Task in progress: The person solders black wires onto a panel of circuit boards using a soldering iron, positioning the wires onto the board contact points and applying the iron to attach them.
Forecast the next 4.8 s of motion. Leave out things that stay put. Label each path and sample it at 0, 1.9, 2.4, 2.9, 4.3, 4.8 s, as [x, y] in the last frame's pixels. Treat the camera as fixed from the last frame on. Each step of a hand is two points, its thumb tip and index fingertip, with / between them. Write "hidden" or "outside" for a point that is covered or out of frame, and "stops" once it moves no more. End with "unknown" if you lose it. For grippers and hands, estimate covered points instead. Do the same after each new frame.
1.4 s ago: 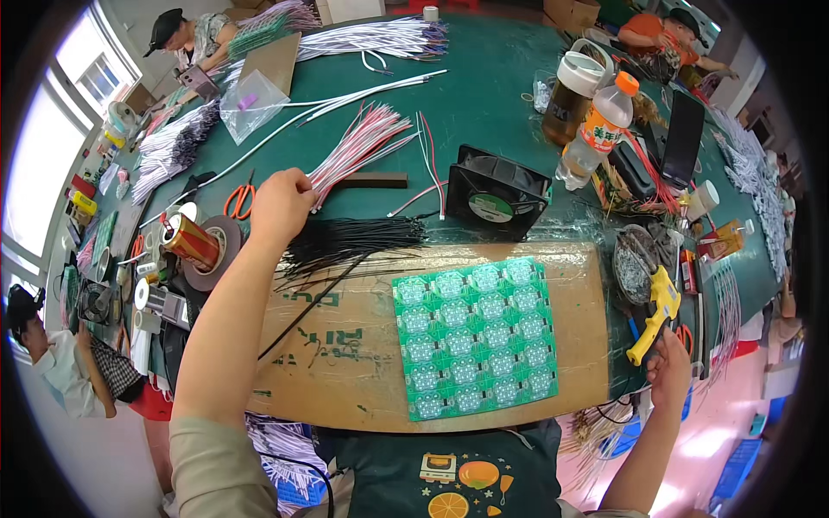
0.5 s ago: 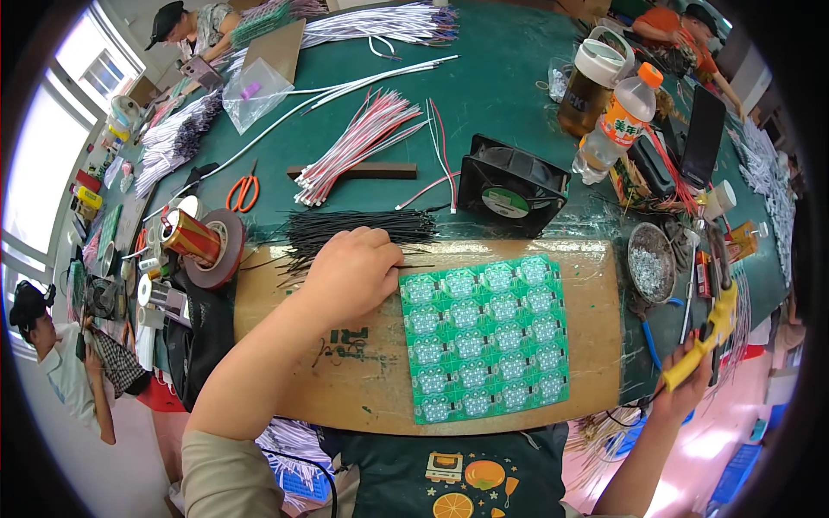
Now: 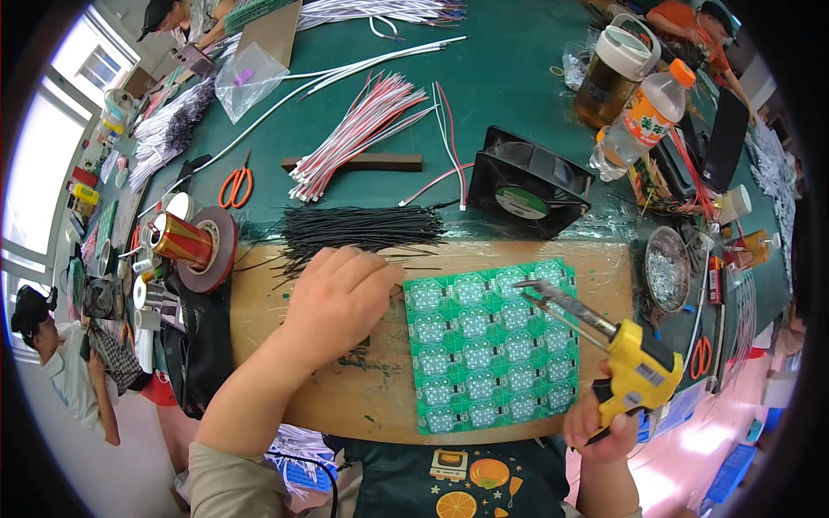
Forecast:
yellow soldering gun: [635, 363] [545, 387] [547, 381] [546, 384] [547, 381] [550, 378]
thin black wire: [405, 280] [407, 301] stops
left hand: [382, 289]/[395, 274] [388, 329]/[398, 301] [383, 320]/[396, 302] [388, 329]/[396, 302] [385, 321]/[400, 303] [388, 328]/[398, 303]
right hand: [626, 418]/[603, 363] [501, 443]/[510, 430] [514, 435]/[508, 403] [508, 441]/[508, 401] [511, 436]/[510, 406] [515, 435]/[510, 387]

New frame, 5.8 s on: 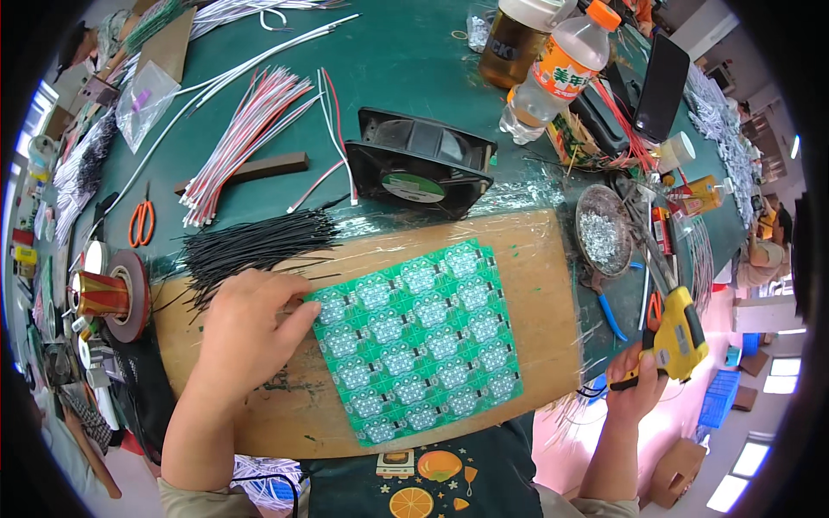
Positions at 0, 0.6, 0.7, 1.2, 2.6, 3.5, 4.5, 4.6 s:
yellow soldering gun: [676, 332] [609, 357] [601, 358] [612, 358] [517, 381] [513, 379] stops
thin black wire: hidden hidden hidden [313, 263] [371, 305] stops
left hand: [308, 309]/[302, 289] [331, 308]/[317, 287] [331, 300]/[319, 294] [303, 273]/[297, 265] [346, 328]/[359, 306] stops
right hand: [644, 353]/[648, 320] [579, 393]/[569, 343] [576, 399]/[566, 346] [584, 399]/[576, 349] [491, 444]/[477, 380] [475, 437]/[473, 396] [479, 434]/[475, 388] [479, 433]/[476, 389]

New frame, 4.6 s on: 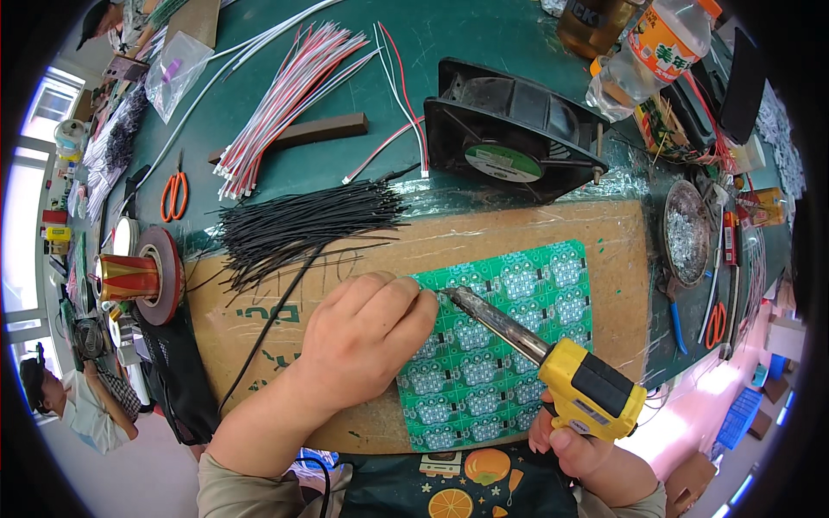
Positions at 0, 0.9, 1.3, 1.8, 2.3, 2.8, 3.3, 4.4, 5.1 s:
yellow soldering gun: [582, 381] [580, 381] [577, 380] [722, 386] [637, 387] [613, 373] [616, 376] [588, 392] [586, 389]
thin black wire: [440, 293] [441, 291] [439, 292] [441, 293] [442, 293] [388, 276] stops
left hand: [411, 322]/[430, 299] [409, 322]/[428, 298] [408, 322]/[426, 298] [395, 316]/[423, 297] [402, 311]/[419, 289] [369, 270]/[379, 253] [362, 245]/[360, 240] [451, 308]/[479, 291] [453, 317]/[479, 287]
right hand: [536, 442]/[538, 391] [537, 442]/[538, 384] [533, 441]/[535, 388] [680, 419]/[691, 354] [585, 452]/[588, 362] [564, 433]/[561, 356] [571, 441]/[564, 360] [550, 444]/[550, 423] [543, 440]/[543, 418]

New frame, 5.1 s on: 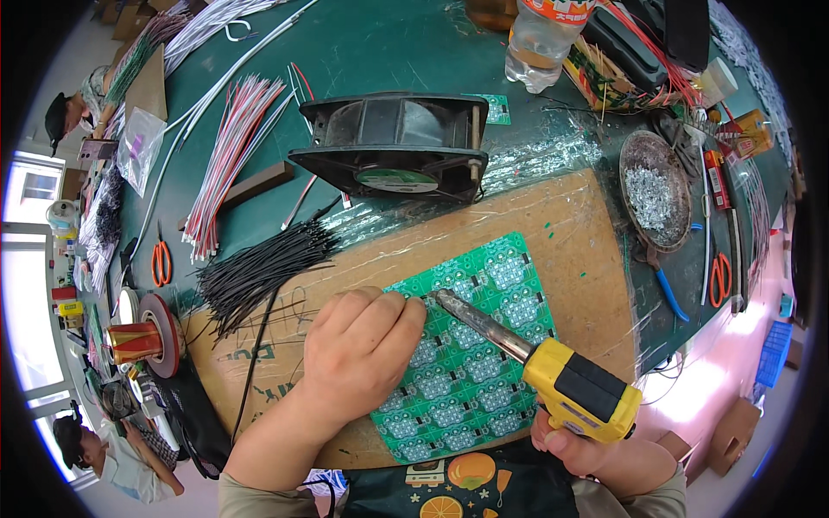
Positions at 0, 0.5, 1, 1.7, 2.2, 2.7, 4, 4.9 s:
yellow soldering gun: [570, 382] [573, 381] [568, 380] [573, 368] [586, 364] [584, 361] [615, 354] [604, 349]
thin black wire: [429, 297] [428, 296] [427, 297] [425, 297] [419, 292] [353, 295] stops
left hand: [405, 334]/[418, 302] [404, 333]/[417, 301] [405, 332]/[418, 300] [393, 323]/[414, 298] [372, 322]/[394, 294] [273, 256]/[268, 239] [447, 306]/[466, 280] [439, 303]/[466, 282]
right hand: [528, 441]/[529, 418] [533, 446]/[532, 394] [532, 439]/[535, 392] [538, 428]/[535, 429] [547, 424]/[546, 407] [541, 430]/[537, 357] [587, 408]/[577, 391] [580, 409]/[572, 366]

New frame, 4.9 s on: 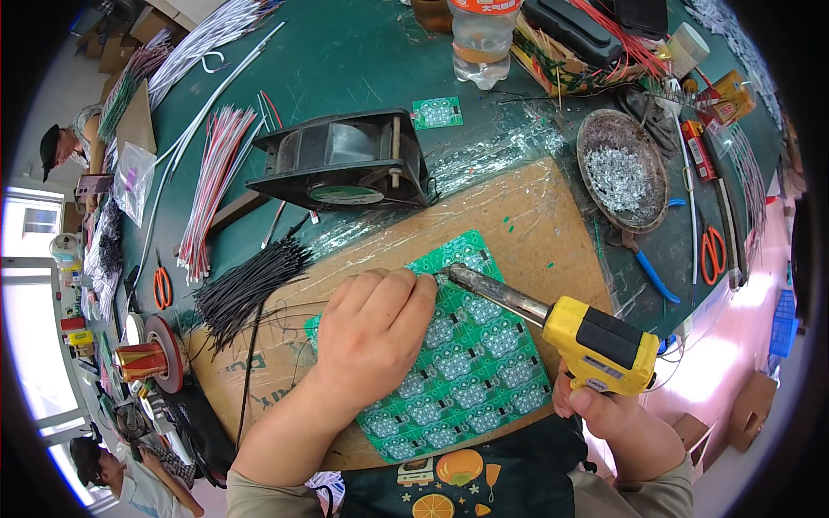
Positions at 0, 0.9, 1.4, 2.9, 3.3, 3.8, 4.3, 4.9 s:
yellow soldering gun: [587, 339] [590, 341] [593, 342] [605, 345] [613, 347] [601, 362] [603, 357] [602, 364]
thin black wire: [438, 273] [439, 273] [440, 273] [402, 261] [349, 281] stops
left hand: [410, 305]/[431, 282] [411, 307]/[431, 281] [418, 314]/[431, 279] [371, 290]/[383, 264] [298, 291]/[300, 272] [271, 310]/[270, 304] [251, 317]/[255, 302] [222, 341]/[215, 321]
right hand: [563, 402]/[556, 358] [568, 404]/[560, 358] [570, 404]/[561, 359] [553, 405]/[552, 328] [564, 407]/[563, 334] [551, 419]/[556, 341] stops

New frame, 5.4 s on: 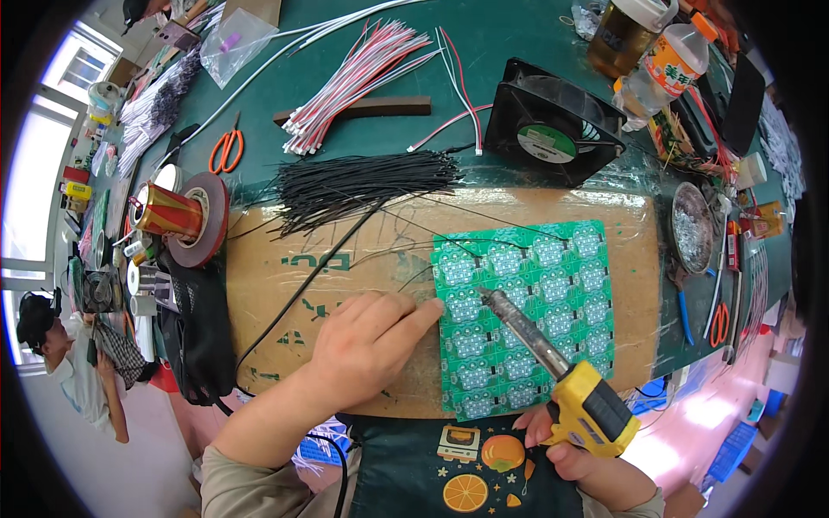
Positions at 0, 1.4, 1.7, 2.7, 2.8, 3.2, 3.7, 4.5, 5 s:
yellow soldering gun: [591, 401] [573, 407] [571, 406] [573, 404] [576, 405] [591, 402] [596, 399] [594, 396] [611, 404]
thin black wire: [448, 308] [445, 309] hidden hidden hidden [441, 311] [378, 328] stops
thin black wire: hidden hidden hidden hidden hidden hidden hidden [516, 292] [459, 254]
right hand: [547, 453]/[540, 406] [530, 444]/[533, 444] [528, 440]/[531, 441] [524, 449]/[528, 436] [528, 445]/[529, 436] [555, 453]/[544, 418] [558, 443]/[555, 405] [555, 443]/[556, 391] [560, 445]/[562, 415]

